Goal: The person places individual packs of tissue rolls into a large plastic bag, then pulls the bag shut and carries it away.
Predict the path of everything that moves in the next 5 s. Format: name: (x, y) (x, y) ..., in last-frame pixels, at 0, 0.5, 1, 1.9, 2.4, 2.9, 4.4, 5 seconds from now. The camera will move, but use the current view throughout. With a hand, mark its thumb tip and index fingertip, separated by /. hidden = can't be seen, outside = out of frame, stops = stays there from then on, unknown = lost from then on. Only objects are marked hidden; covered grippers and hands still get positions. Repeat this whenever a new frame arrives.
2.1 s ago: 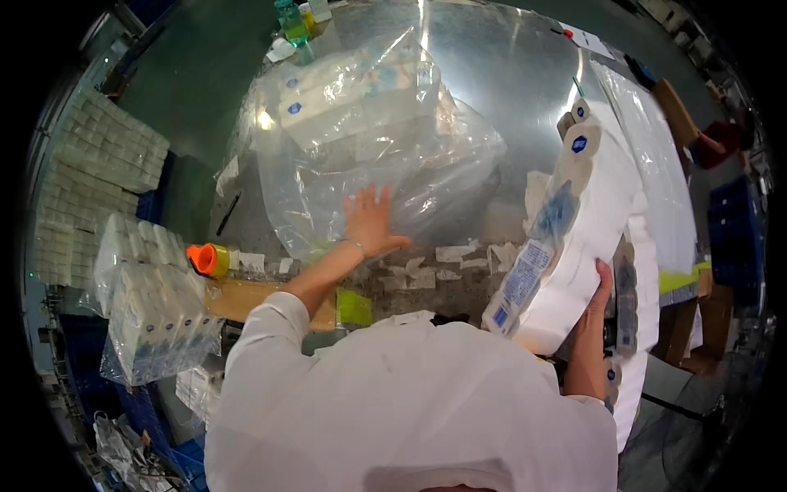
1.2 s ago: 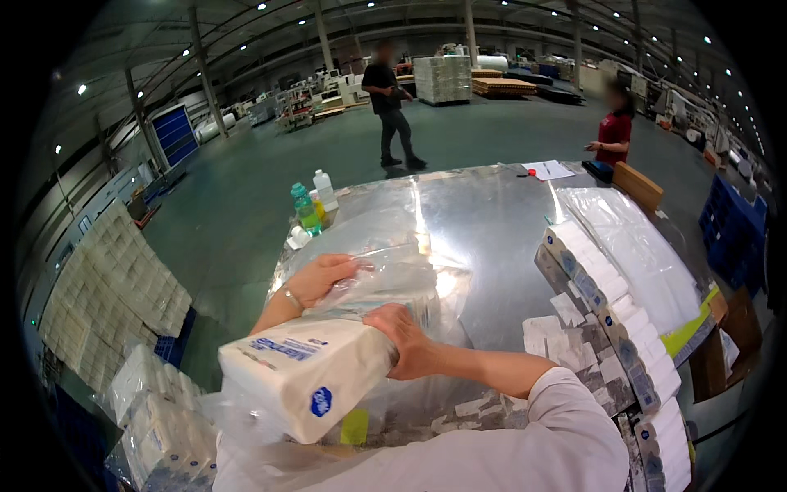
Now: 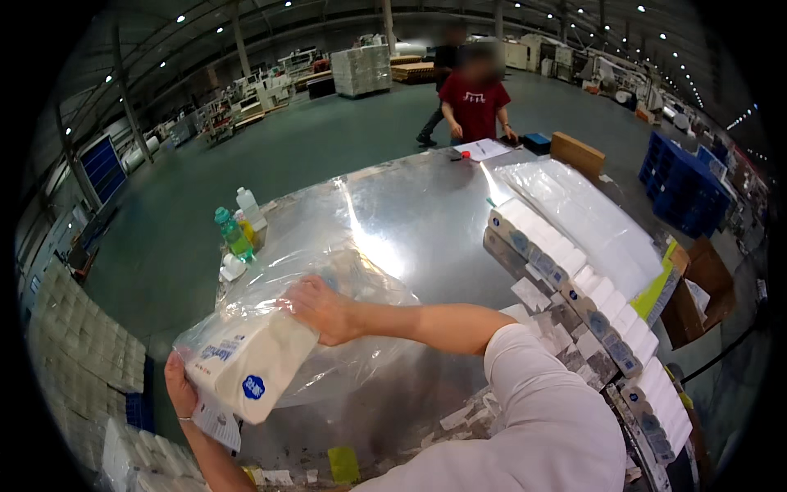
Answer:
large clear plastic bag: (338, 314) (300, 321) (323, 320) (336, 343) (350, 351) (341, 335) (320, 340) (303, 339)
white tissue roll pack: (252, 351) (245, 296) (265, 282) (291, 281) (291, 281) (291, 281) (273, 263) (278, 255)
white tissue roll pack: (299, 334) (299, 334) (299, 334) (312, 325) (297, 324) (295, 326) (299, 312) (299, 312)
white tissue roll pack: (535, 244) (535, 244) (535, 244) (535, 244) (535, 244) (504, 250) (432, 279) (432, 279)
left hand: (177, 353)/(189, 349) (258, 386)/(264, 384) (303, 430)/(307, 423) (364, 328)/(356, 320) (321, 318)/(316, 305) (274, 318)/(265, 303) (276, 267)/(276, 242) (251, 288)/(248, 262)
right hand: (309, 336)/(280, 307) (278, 287)/(256, 265) (272, 292)/(258, 277) (445, 336)/(442, 345) (528, 314)/(526, 304) (523, 256)/(544, 248) (398, 304)/(395, 309) (395, 333)/(402, 339)

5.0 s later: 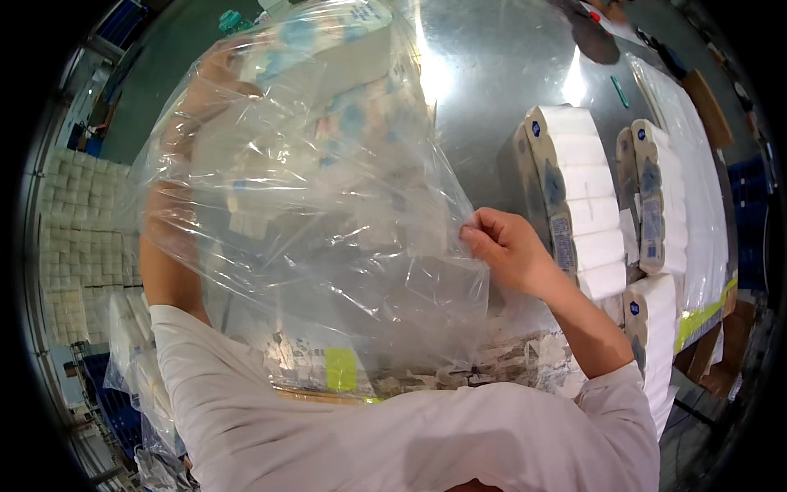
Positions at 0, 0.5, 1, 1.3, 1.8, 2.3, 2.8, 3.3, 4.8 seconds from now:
large clear plastic bag: (320, 191) (342, 194) (368, 155) (368, 155) (368, 155) (349, 179) (338, 139) (341, 185) (338, 217)
white tissue roll pack: (301, 55) (306, 78) (287, 74) stops
white tissue roll pack: (575, 197) (609, 205) (567, 211) (566, 235) (649, 320) (637, 376) (579, 149) (546, 188) (295, 106)
left hand: (257, 104)/(255, 67) (260, 144)/(251, 119) (517, 219)/(516, 199) (530, 209)/(542, 210) (609, 368)/(617, 286) (328, 288)/(319, 251) (363, 209)/(353, 189) (270, 204)/(284, 191) (323, 359)/(334, 358)
right hand: (470, 232)/(476, 241) (581, 216)/(583, 203) (563, 210)/(557, 209) (579, 219)/(555, 214) (686, 309)/(660, 277) (620, 436)/(663, 370) (467, 335)/(517, 265) (474, 303)/(494, 269) (493, 354)/(486, 330)

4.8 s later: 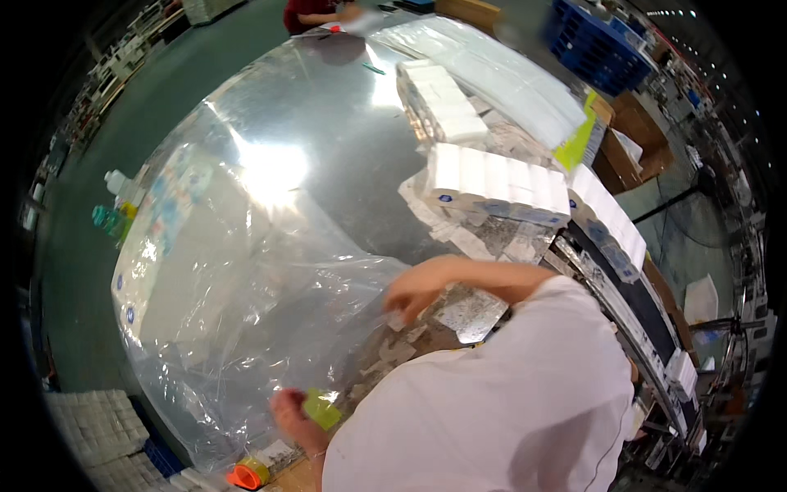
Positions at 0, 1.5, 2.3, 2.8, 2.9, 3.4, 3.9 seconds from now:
large clear plastic bag: (240, 301) (251, 291) (251, 291) (251, 291) (233, 290) (213, 277) (211, 313)
white tissue roll pack: (440, 101) (375, 146) (331, 158) stops
white tissue roll pack: (498, 184) (489, 197) (488, 243) (484, 240) (453, 231) (220, 435) (242, 301)
left hand: (291, 399)/(299, 396) (349, 187)/(346, 182) (474, 238)/(473, 239) (326, 343)/(294, 319) (268, 368)/(247, 344) (143, 363)/(153, 364) (150, 396)/(150, 393)
right hand: (396, 310)/(379, 299) (471, 179)/(479, 162) (504, 212)/(481, 222) (522, 276)/(506, 232) (480, 319)/(474, 253) (265, 406)/(217, 383) (254, 291)/(223, 280)

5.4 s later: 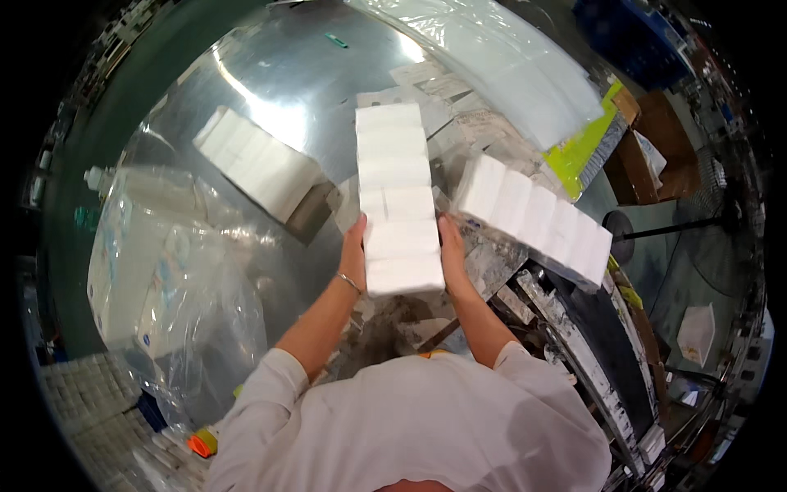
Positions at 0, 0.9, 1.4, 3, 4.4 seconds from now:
large clear plastic bag: (172, 289) (155, 336) (156, 316) (178, 278) (175, 378)
white tissue roll pack: (397, 197) (162, 375) (163, 402) (142, 270) (142, 270)
white tissue roll pack: (535, 219) (535, 219) (535, 219) (509, 189) (375, 302)
left hand: (368, 217)/(383, 222) (180, 371)/(168, 357) (108, 389)/(108, 385) (234, 314)/(230, 309) (360, 384)/(319, 313)
right hand: (439, 225)/(432, 221) (220, 422)/(198, 381) (184, 378)/(153, 363) (512, 187)/(519, 178) (448, 280)/(425, 253)

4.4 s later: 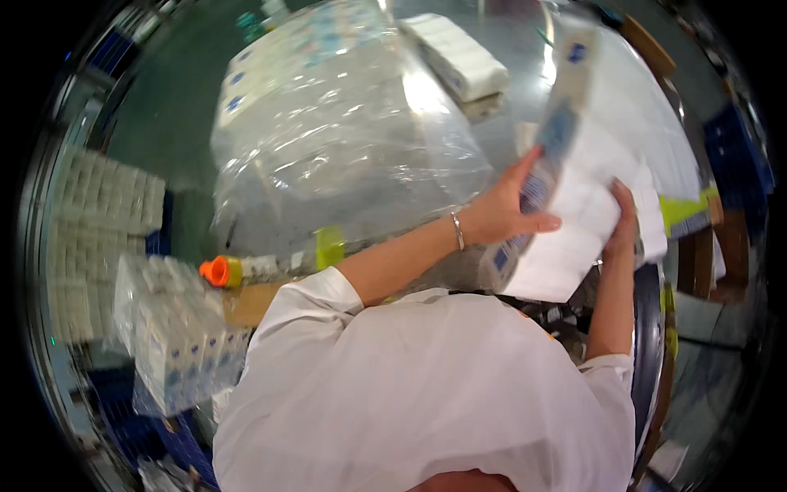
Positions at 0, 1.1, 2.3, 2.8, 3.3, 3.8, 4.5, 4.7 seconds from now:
large clear plastic bag: (332, 135) (322, 97) (348, 116) (348, 116) (322, 121) (292, 128) (303, 118) (317, 105)
white tissue roll pack: (568, 172) (336, 136) (321, 135) (321, 135) (321, 135) (321, 135) hidden hidden
white tissue roll pack: (649, 215) (649, 215) (612, 172) (603, 166) (247, 187) (262, 202) (303, 105) (303, 105)
left hand: (547, 213)/(535, 152) (238, 196)/(238, 201) (549, 160)/(545, 174) (523, 248)/(526, 190) (278, 197)/(264, 184) (208, 162)/(205, 159) (318, 203)/(313, 194) (320, 148)/(329, 145)
right hand: (614, 185)/(597, 171) (348, 132)/(338, 112) (589, 196)/(583, 201) (588, 221)/(584, 204) (388, 246)/(385, 150) (344, 177)/(304, 135) (409, 87)/(448, 55) (413, 75)/(431, 67)

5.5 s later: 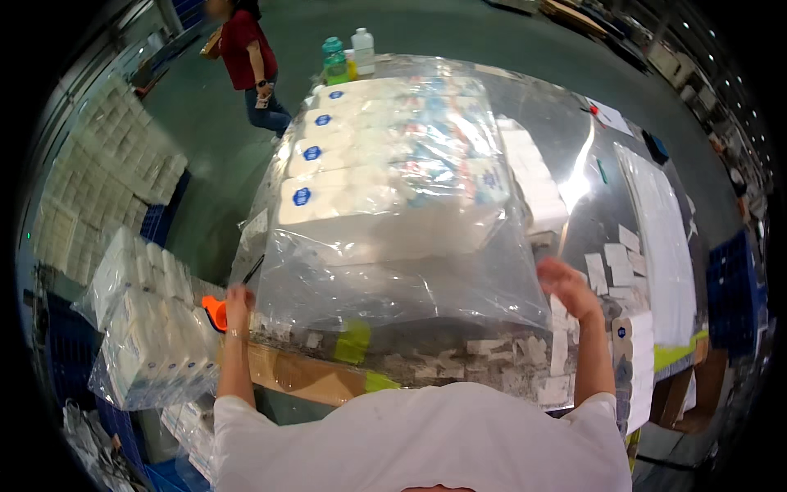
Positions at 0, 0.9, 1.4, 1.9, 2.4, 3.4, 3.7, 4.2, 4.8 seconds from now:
large clear plastic bag: (393, 197) (408, 203) (407, 211) (391, 201) (391, 201) (344, 197) (412, 178) (395, 179) (394, 215)
white tissue roll pack: (396, 154) (404, 169) (406, 152) (404, 143) stops
white tissue roll pack: (393, 197) (411, 222) (413, 199) (392, 180) stops
white tissue roll pack: (633, 369) (633, 369) (633, 369) (626, 337) (582, 324) (570, 310) (234, 394) (395, 263) (431, 261)
left hand: (253, 290)/(259, 285) (292, 185)/(291, 184) (296, 244)/(296, 242) (337, 350)/(336, 352) (566, 323)/(560, 320) (337, 295)/(329, 267) (292, 211)/(289, 231) (255, 263)/(262, 264) (318, 323)/(317, 327)
right hand: (556, 277)/(548, 259) (511, 134)/(510, 138) (485, 217)/(481, 215) (645, 351)/(651, 354) (601, 348)/(599, 350) (552, 397)/(594, 323) (343, 391)/(352, 336) (442, 287)/(438, 238) (497, 343)/(485, 332)

